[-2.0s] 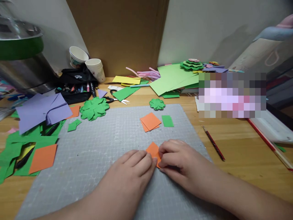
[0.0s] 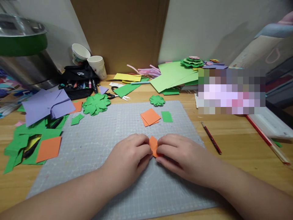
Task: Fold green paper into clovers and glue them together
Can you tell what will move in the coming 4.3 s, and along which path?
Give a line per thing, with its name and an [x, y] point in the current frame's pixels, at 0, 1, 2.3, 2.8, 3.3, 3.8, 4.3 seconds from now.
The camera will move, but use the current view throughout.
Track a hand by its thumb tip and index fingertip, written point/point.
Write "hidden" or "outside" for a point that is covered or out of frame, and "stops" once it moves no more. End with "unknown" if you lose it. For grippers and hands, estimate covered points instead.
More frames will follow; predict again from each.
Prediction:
left hand: [151, 153]/[152, 157] [149, 162]/[153, 161] [154, 175]/[156, 156] [150, 175]/[155, 162] [153, 179]/[156, 160] [156, 180]/[155, 160] [152, 177]/[153, 162]
right hand: [159, 156]/[158, 159] [160, 153]/[160, 160] [161, 145]/[163, 151] [160, 145]/[163, 150] [161, 143]/[163, 148] [162, 163]/[154, 162] [166, 156]/[174, 173]

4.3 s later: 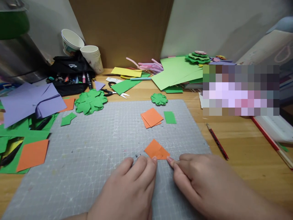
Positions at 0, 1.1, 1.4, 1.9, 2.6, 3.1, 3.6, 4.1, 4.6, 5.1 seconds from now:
folded orange paper: [156, 151] [155, 152] [155, 152] [152, 157] [154, 155] [155, 156] [158, 155] [152, 152] [151, 151] [148, 155]
left hand: [155, 189]/[156, 170] [146, 160]/[151, 146] [146, 158]/[155, 146] [154, 167]/[158, 156] [154, 161]/[149, 160] [156, 163]/[150, 161] [152, 159]/[156, 165] [147, 168]/[150, 174] [151, 175]/[151, 175] [145, 181]/[141, 189]
right hand: [170, 165]/[179, 184] [168, 162]/[174, 178] [166, 169]/[164, 174] [158, 162]/[156, 160] [162, 158]/[160, 156] [164, 153]/[162, 159] [165, 154]/[158, 157] [165, 166]/[154, 168] [168, 165]/[155, 171] [168, 165]/[155, 172]

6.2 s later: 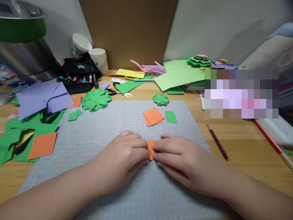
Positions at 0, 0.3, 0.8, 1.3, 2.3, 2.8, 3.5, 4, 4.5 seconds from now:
left hand: [149, 159]/[149, 164] [149, 154]/[144, 158] [148, 150]/[145, 150] [147, 151]/[145, 156] [146, 149]/[144, 152] [145, 150]/[143, 153] [142, 150]/[142, 154] stops
right hand: [162, 162]/[153, 164] [163, 162]/[152, 163] [166, 164]/[149, 160] [167, 163]/[150, 163] [167, 168]/[148, 157] [164, 173]/[148, 158] [170, 170]/[148, 162] [162, 178]/[148, 161] [167, 177]/[148, 160]

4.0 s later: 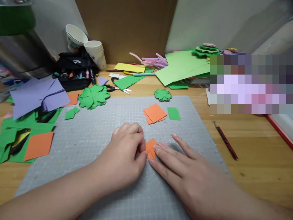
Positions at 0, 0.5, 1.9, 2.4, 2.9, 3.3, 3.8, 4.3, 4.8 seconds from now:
folded orange paper: [151, 149] [151, 149] [149, 152] [152, 152] [149, 154] [151, 153] [144, 159] [143, 166] [143, 170]
left hand: [143, 151]/[142, 154] [143, 152]/[142, 155] [148, 168]/[150, 167] [157, 162]/[151, 165] [155, 160]/[151, 156] [150, 156]/[150, 155] [158, 176]/[148, 155] [157, 178]/[148, 159] [158, 179]/[143, 159]
right hand: [165, 180]/[149, 161] [169, 179]/[149, 160] [168, 158]/[154, 162] [165, 147]/[153, 152] [163, 154]/[152, 151] [159, 156]/[159, 154] [156, 166]/[157, 159] [151, 168]/[151, 165] [150, 170]/[151, 169]

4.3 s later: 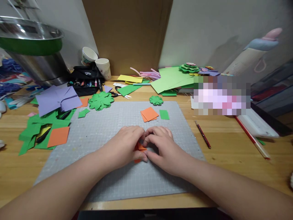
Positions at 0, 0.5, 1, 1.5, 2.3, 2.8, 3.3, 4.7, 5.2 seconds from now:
folded orange paper: [140, 150] [139, 153] [139, 155] [146, 137] [150, 146] [150, 143] stops
left hand: [150, 159]/[143, 145] [150, 158]/[140, 146] [143, 156]/[137, 149] [146, 139]/[148, 140] [149, 149]/[144, 154] [148, 147]/[146, 152] [147, 143]/[145, 148] stops
right hand: [145, 152]/[145, 149] [145, 154]/[145, 152] [144, 154]/[143, 150] [154, 140]/[153, 139] [155, 147]/[155, 153] [155, 146]/[155, 149] [154, 141]/[158, 147] [154, 139]/[156, 144] [154, 139]/[156, 144]

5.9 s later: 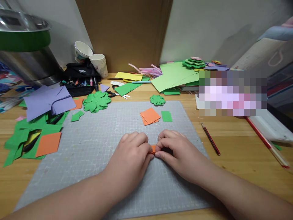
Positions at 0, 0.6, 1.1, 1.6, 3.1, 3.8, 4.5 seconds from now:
left hand: [151, 152]/[151, 157] [152, 149]/[148, 153] [148, 147]/[144, 155] [150, 150]/[144, 155] [141, 147]/[148, 152] stops
right hand: [156, 151]/[159, 155] [157, 148]/[159, 155] [156, 146]/[158, 152] [156, 146]/[158, 151] [158, 163]/[154, 163] [152, 162]/[150, 163] [155, 157]/[156, 171]

